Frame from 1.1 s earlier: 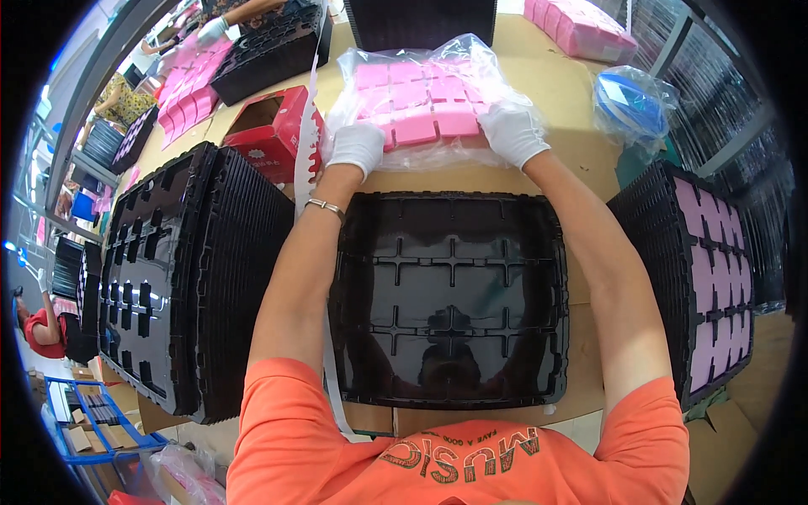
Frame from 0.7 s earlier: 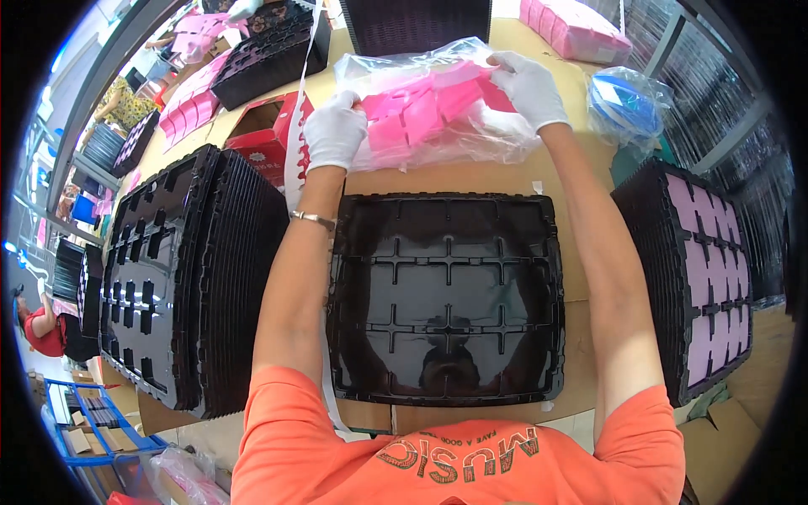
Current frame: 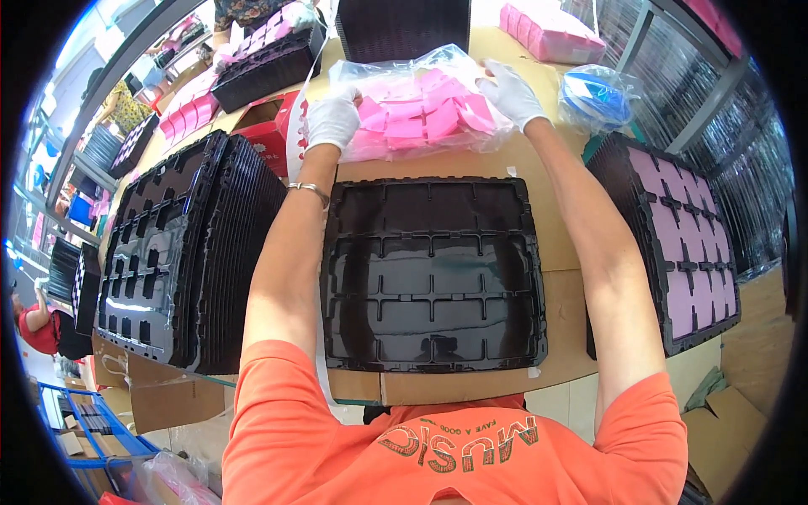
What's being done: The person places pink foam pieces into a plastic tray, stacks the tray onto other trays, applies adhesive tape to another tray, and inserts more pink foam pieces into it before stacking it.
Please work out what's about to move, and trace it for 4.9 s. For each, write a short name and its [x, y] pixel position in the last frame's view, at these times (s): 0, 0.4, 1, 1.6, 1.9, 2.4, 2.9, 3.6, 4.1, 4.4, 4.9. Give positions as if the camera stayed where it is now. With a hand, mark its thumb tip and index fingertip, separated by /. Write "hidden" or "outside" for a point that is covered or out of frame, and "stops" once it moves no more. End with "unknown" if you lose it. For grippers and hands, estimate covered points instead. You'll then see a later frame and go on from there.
pink foam sheet: [420, 106] [410, 108] [412, 129] [432, 226] [437, 256] [440, 273] [442, 278] [436, 280] [431, 274] [439, 271] [432, 270]
left hand: [361, 101]/[359, 103] [353, 96]/[353, 92] [345, 186]/[352, 160] [345, 295]/[355, 286] [343, 324]/[352, 318] [339, 342]/[351, 334] [339, 348]/[351, 340] [364, 384]/[332, 371] [378, 364]/[365, 336] [385, 363]/[365, 339] [359, 231]/[374, 220]
right hand: [480, 82]/[482, 71] [478, 121]/[488, 100] [520, 150]/[512, 134] [541, 291]/[532, 283] [539, 318]/[526, 313] [531, 335]/[523, 329] [530, 339]/[523, 333] [536, 364]/[545, 346] [531, 347]/[518, 337] [536, 340]/[522, 333] [506, 214]/[494, 210]

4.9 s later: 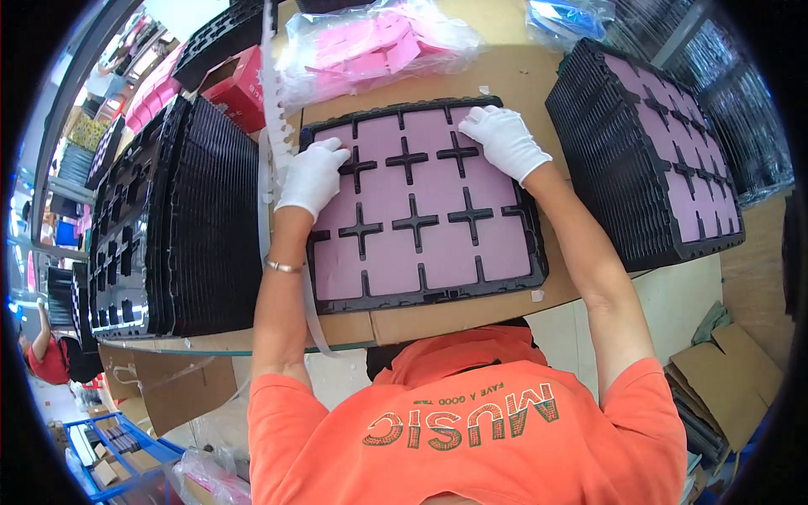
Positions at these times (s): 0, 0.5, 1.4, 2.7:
pink foam sheet: [412, 197] [417, 180] [418, 175] [672, 138]
black plastic tray: [412, 199] [412, 199] [413, 200] [682, 148]
left hand: [329, 168]/[344, 155] [292, 180]/[292, 173] [295, 194]/[299, 196] [621, 116]/[605, 99]
right hand: [481, 130]/[468, 128] [526, 134]/[519, 120] [537, 152]/[529, 159] [726, 158]/[721, 152]

